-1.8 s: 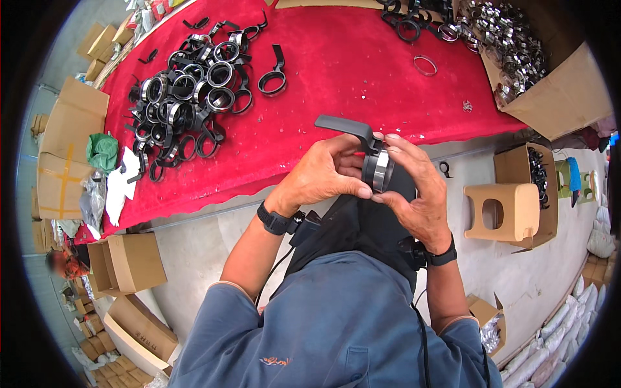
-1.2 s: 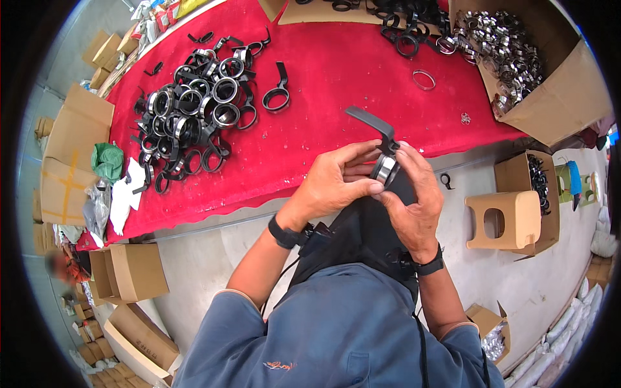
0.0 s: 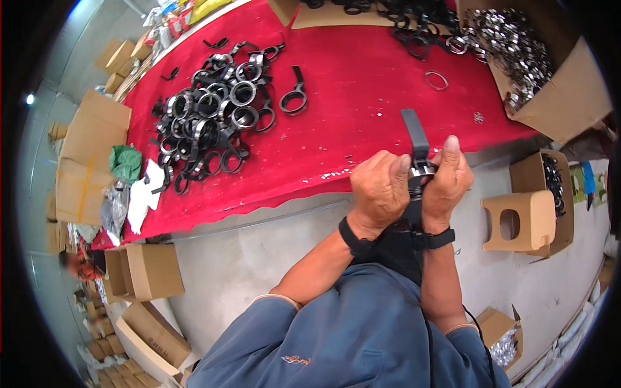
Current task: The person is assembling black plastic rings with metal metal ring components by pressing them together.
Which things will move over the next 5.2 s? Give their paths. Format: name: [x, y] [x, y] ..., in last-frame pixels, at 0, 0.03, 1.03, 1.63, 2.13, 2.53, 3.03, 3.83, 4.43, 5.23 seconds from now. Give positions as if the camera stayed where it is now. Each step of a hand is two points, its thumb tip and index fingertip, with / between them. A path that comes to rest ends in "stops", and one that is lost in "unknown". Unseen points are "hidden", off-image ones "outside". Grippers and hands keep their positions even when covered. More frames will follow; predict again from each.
black plastic ring with handle: [418, 47] [418, 47] [418, 47] [408, 44] [393, 113] [386, 156] [386, 171] [408, 224] [411, 214] [408, 226]
shiny metal ring: [436, 81] [436, 81] [436, 81] [443, 106] [441, 171] [432, 190] [431, 182] [434, 183] [432, 174] [435, 186]
left hand: [401, 153]/[396, 171] [402, 154]/[396, 171] [295, 49]/[281, 36] [410, 54]/[410, 50] [378, 99]/[390, 103] [363, 150]/[383, 143] [367, 164]/[388, 143] [403, 247]/[426, 197] [408, 234]/[429, 180] [408, 249]/[428, 199]
right hand: [456, 137]/[430, 163] [455, 137]/[430, 164] [433, 107]/[449, 88] [436, 111]/[444, 92] [468, 166]/[439, 141] [464, 192]/[439, 158] [464, 179]/[431, 151] [457, 203]/[450, 157] [450, 173]/[442, 154] [452, 180]/[431, 160]

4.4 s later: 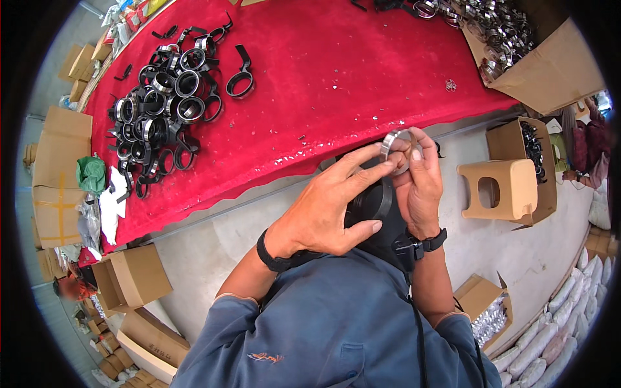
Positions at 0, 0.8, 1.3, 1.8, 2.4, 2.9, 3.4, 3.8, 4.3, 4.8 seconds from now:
black plastic ring with handle: [375, 201] [373, 213] [354, 177] [351, 177] [382, 205] [379, 196] [376, 194] [356, 176] [382, 182] [387, 183]
shiny metal ring: [398, 152] [402, 165] [424, 170] [410, 171] [436, 198] [391, 198] [385, 196] [366, 182] [385, 194] [387, 196]
left hand: [373, 224]/[393, 162] [374, 240]/[394, 184] [340, 180]/[349, 139] [343, 184]/[352, 144] [377, 237]/[380, 164] [373, 231]/[372, 156] [370, 228]/[373, 156] [369, 213]/[361, 149] [381, 186]/[372, 176] [377, 170]/[367, 181]
right hand: [420, 149]/[411, 128] [423, 158]/[398, 135] [460, 160]/[425, 132] [438, 189]/[421, 129] [449, 237]/[464, 164] [388, 227]/[394, 191] [379, 222]/[385, 191] [372, 206]/[377, 169] [423, 149]/[402, 173] [423, 146]/[403, 173]

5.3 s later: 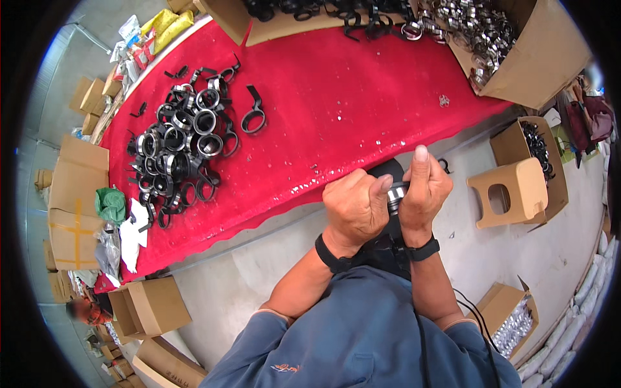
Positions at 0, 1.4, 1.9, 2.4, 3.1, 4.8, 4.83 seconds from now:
black plastic ring with handle: hidden hidden [366, 45] [306, 100] [314, 110] [298, 84] [296, 83]
shiny metal ring: hidden hidden hidden hidden [399, 51] [405, 125] [405, 126]
black plastic ring with handle: hidden hidden [365, 48] [314, 111] [307, 97] stops
left hand: [390, 175]/[379, 191] [365, 28]/[362, 3] [362, 52]/[370, 31] [303, 107]/[298, 86] [309, 103]/[308, 86] [289, 76]/[289, 70] [286, 77]/[286, 70]
right hand: [424, 146]/[409, 176] [394, 108]/[399, 119] [392, 109]/[397, 119] [414, 40]/[424, 37] [405, 49]/[412, 51] [439, 114]/[391, 96] [437, 114]/[389, 99]

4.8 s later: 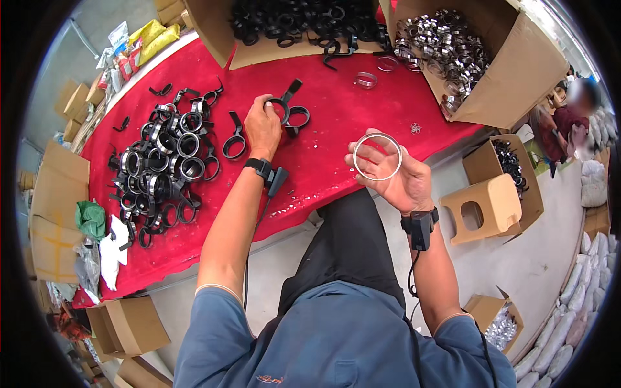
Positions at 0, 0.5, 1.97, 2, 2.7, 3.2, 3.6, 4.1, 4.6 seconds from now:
black plastic ring with handle: [276, 111] [324, 154] [319, 199] [320, 200] [326, 207] [327, 207] [337, 207] [337, 197] [345, 198]
shiny metal ring: [377, 156] [359, 174] [370, 191] [368, 192] [337, 209] [336, 209] [342, 210] [343, 204] [349, 207]
left hand: [266, 104]/[266, 97] [308, 143]/[314, 135] [319, 210]/[318, 173] [317, 210]/[318, 173] [322, 218]/[325, 184] [327, 220]/[330, 182] [333, 214]/[337, 189] [337, 194]/[325, 202] [350, 199]/[329, 215]
right hand: [407, 145]/[363, 131] [385, 164]/[355, 150] [398, 179]/[368, 163] [396, 180]/[367, 164] [339, 231]/[337, 188] [338, 230]/[337, 189] [356, 199]/[353, 185] [361, 176]/[355, 194] [363, 169]/[358, 195]

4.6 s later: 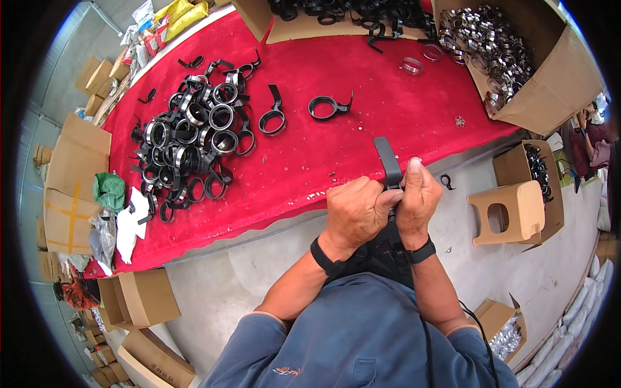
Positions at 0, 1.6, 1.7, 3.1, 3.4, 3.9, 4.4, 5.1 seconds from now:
black plastic ring with handle: [323, 108] [323, 108] [323, 108] [323, 108] [323, 108] [323, 108] [334, 109] [376, 179]
shiny metal ring: [412, 65] [412, 67] [410, 67] [436, 148] [408, 163] [407, 189] [423, 201] [427, 183]
shiny metal ring: [411, 68] [410, 71] [408, 70] [368, 77] stops
left hand: [399, 189]/[374, 203] [343, 131]/[330, 98] [341, 132]/[329, 98] [403, 128]/[399, 113] [393, 151]/[395, 147] [389, 166]/[390, 156] [332, 125]/[329, 98] [376, 191]/[375, 150]
right hand: [414, 159]/[404, 185] [409, 69]/[413, 62] [406, 70]/[410, 64] [452, 154]/[440, 148] [437, 158]/[417, 149] [427, 192]/[403, 166] [448, 201]/[426, 172] [453, 175]/[418, 162]

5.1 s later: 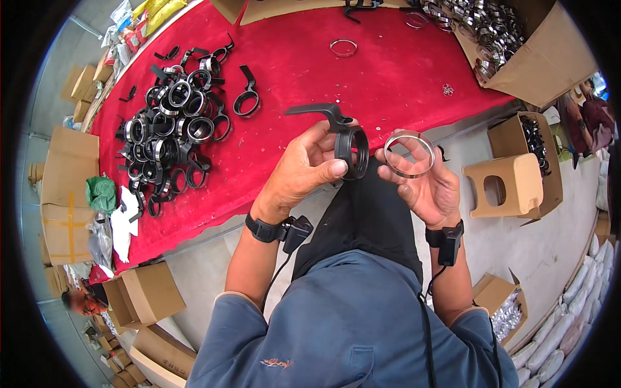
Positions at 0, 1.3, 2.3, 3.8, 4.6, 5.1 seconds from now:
black plastic ring with handle: [351, 152] [363, 166] [379, 150] hidden hidden hidden
shiny metal ring: [408, 155] [375, 167] [380, 159] hidden hidden hidden
shiny metal ring: [343, 48] [343, 48] [343, 48] [343, 48] [343, 48] [355, 89]
black plastic ring with handle: hidden hidden hidden hidden [326, 29] [337, 50]
left hand: [349, 166]/[351, 122] [365, 192]/[363, 130] [366, 143]/[365, 153] [314, 14]/outside [344, 47]/[328, 38] [345, 83]/[340, 56]
right hand: [441, 146]/[400, 132] [370, 191]/[372, 150] [407, 117]/[398, 148] [385, 96]/[390, 111] [380, 99]/[386, 113] [382, 95]/[387, 105]

